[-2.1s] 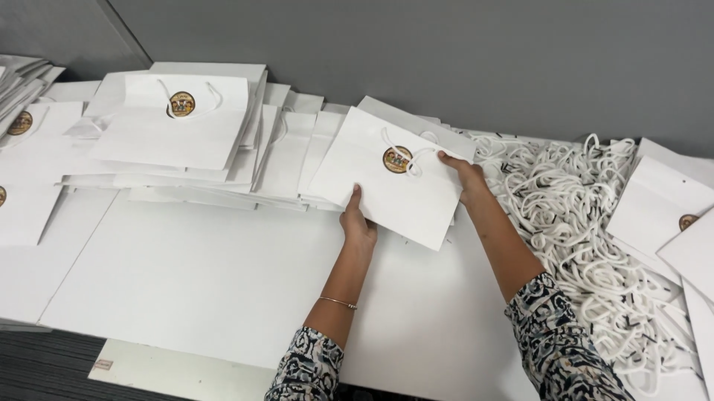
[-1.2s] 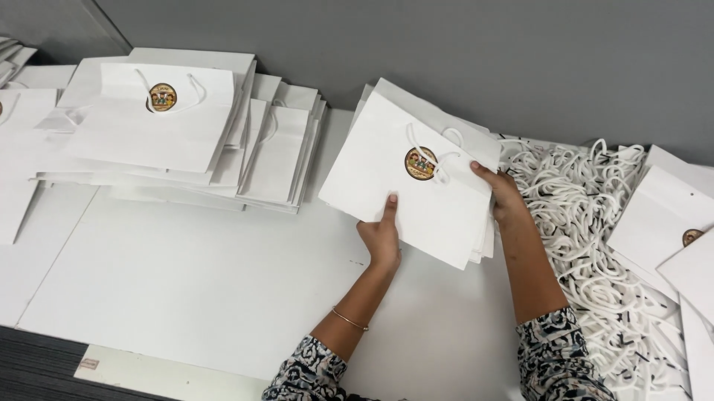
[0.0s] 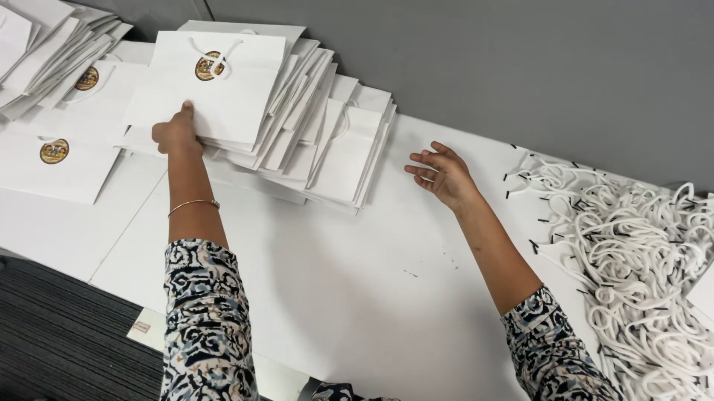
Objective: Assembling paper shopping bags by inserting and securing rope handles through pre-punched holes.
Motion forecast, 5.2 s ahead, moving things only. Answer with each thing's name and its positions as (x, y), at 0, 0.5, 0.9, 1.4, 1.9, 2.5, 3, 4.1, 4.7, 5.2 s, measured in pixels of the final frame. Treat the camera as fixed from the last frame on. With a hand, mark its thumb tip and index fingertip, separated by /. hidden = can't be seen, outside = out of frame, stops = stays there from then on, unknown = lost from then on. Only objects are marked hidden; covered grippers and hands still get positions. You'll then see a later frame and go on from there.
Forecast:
small bundle of white paper bags with handles: (210, 87) (217, 75) (220, 79) (186, 74) (158, 68) (171, 48) stops
large stack of white paper bags: (307, 134) (315, 131) (312, 129) (279, 121) (268, 111) (281, 102) (326, 108) stops
left hand: (186, 102)/(168, 125) (241, 106)/(180, 106) (240, 120)/(183, 118) (187, 101)/(138, 106) (173, 108)/(163, 123) (249, 70)/(187, 65) (431, 192)/(403, 165) (586, 332)/(591, 286) (594, 338)/(599, 292) (595, 344)/(600, 297)
right hand: (426, 153)/(432, 142) (350, 211)/(380, 154) (331, 216)/(366, 151) (291, 197)/(323, 139) (282, 195)/(315, 132) (284, 199)/(325, 130) (361, 231)/(370, 214) (595, 344)/(601, 323) outside outside

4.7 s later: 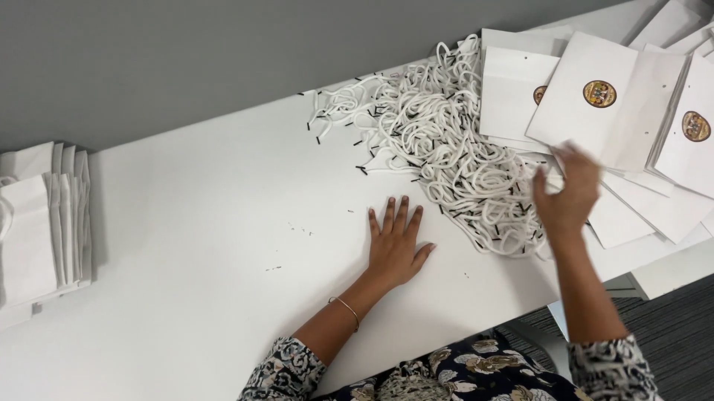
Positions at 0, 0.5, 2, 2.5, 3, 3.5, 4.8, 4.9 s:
white paper bag with round logo: (605, 100) (606, 102) (351, 276) (343, 267) (348, 261) (358, 266) stops
white rope handle with black tips: hidden hidden hidden hidden hidden hidden (388, 168) (374, 182)
left hand: (433, 246)/(417, 209) (436, 250)/(420, 212) (380, 250)/(355, 219) (379, 246)/(354, 213) (352, 236)/(321, 208) (345, 242)/(315, 216) (320, 229)/(310, 226) (308, 233)/(311, 227)
right hand: (541, 174)/(556, 159) (615, 146)/(642, 149) (383, 231)/(381, 216) (381, 227)/(377, 211) (379, 209)/(377, 194) (386, 210)/(389, 199) (356, 174)/(358, 173) (343, 208)/(342, 206)

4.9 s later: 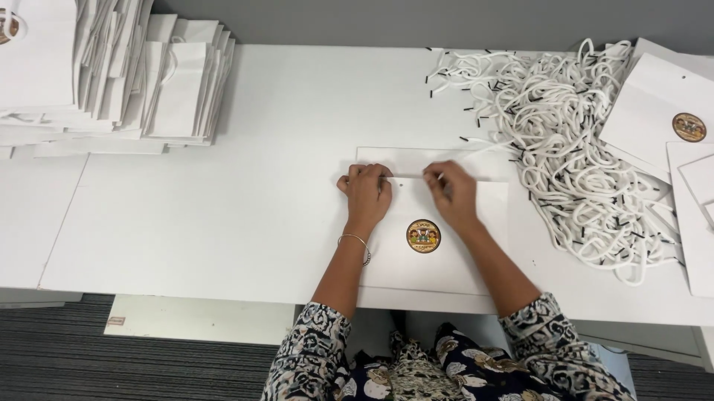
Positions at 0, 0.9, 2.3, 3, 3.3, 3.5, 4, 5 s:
white paper bag with round logo: (431, 234) (428, 237) (428, 237) (425, 235) (426, 237) (424, 236) (415, 218) (408, 211)
white rope handle with black tips: (469, 155) (443, 171) (433, 174) (472, 180) (457, 199) (449, 196) (457, 201) (449, 162)
left hand: (385, 185)/(389, 180) (387, 186)/(392, 183) (392, 190)/(389, 188) (418, 193)/(412, 210) (426, 234)/(420, 208) (442, 240)/(429, 177) (437, 203)/(425, 167) (429, 190)/(421, 167)
right hand: (428, 172)/(428, 169) (400, 193)/(403, 188) (421, 179)/(424, 177) (510, 155)/(506, 152) (508, 153)/(502, 154) (478, 156)/(472, 152) (474, 164)/(473, 157) (433, 169)/(441, 171)

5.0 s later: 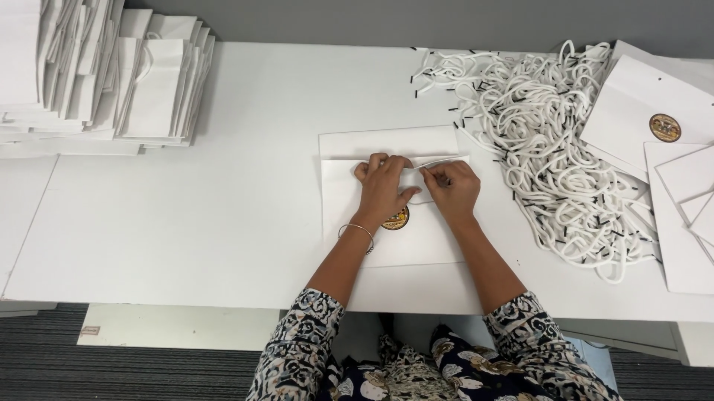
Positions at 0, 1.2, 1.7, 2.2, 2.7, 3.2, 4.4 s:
white paper bag with round logo: (397, 212) (398, 212) (396, 212) (397, 213) (398, 212) (399, 214) (392, 175)
white rope handle with black tips: (437, 164) (419, 190) (420, 190) (424, 186) (439, 182) (438, 188) (432, 194)
left hand: (418, 191)/(410, 168) (406, 181)/(408, 181) (405, 180)/(408, 181) (407, 179)/(405, 178) (409, 180)/(403, 166) (412, 194)/(384, 165) (402, 189)/(407, 159)
right hand: (422, 170)/(430, 172) (428, 174)/(422, 162) (423, 176)/(422, 169) (427, 174)/(442, 166) (458, 171)/(456, 183) (460, 178)/(462, 184) (423, 190)/(429, 184)

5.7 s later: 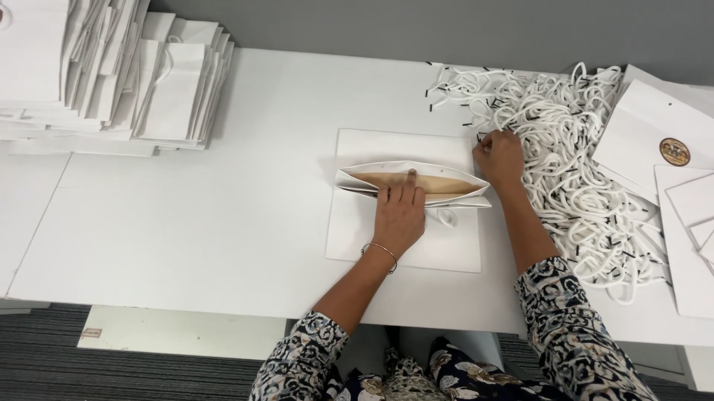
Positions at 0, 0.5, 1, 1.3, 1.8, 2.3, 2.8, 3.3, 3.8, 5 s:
white rope handle with black tips: (491, 143) (481, 159) (479, 163) (481, 165) (480, 166) (481, 166) (479, 164) (477, 165) (474, 166) (442, 128)
left hand: (414, 204)/(414, 195) (418, 206)/(417, 191) (418, 206)/(416, 190) (417, 204)/(417, 189) (416, 204)/(415, 186) (417, 203)/(416, 187) (417, 203)/(416, 184) (417, 202)/(416, 179) (418, 201)/(417, 183) (412, 200)/(413, 195)
right hand: (479, 146)/(486, 143) (401, 156)/(396, 153) (391, 161)/(383, 161) (388, 163)/(381, 163) (380, 164)/(375, 160) (383, 164)/(381, 159) (381, 162)/(377, 155) (384, 163)/(377, 159) (387, 170)/(379, 169) (466, 96)/(466, 100)

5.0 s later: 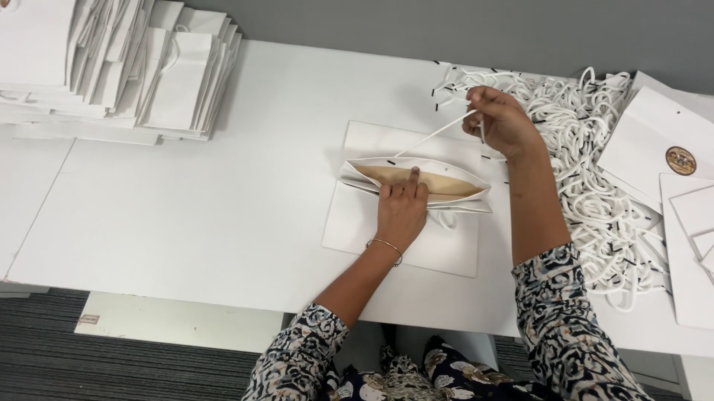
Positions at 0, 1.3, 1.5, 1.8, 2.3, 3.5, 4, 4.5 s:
white rope handle with black tips: (446, 127) (425, 147) (424, 148) (429, 148) (430, 147) (427, 146) (420, 149) (419, 148)
left hand: (414, 197)/(415, 193) (416, 197)/(416, 192) (420, 199)/(424, 185) (424, 201)/(422, 195) (425, 201)/(420, 197) (427, 201)/(425, 187) (430, 200)/(437, 172) (432, 200)/(439, 172)
right hand: (472, 95)/(472, 99) (446, 144)/(443, 140) (438, 155)/(439, 152) (452, 159)/(449, 155) (452, 162)/(448, 160) (447, 160)/(446, 159) (445, 162)/(443, 159) (446, 161)/(441, 158)

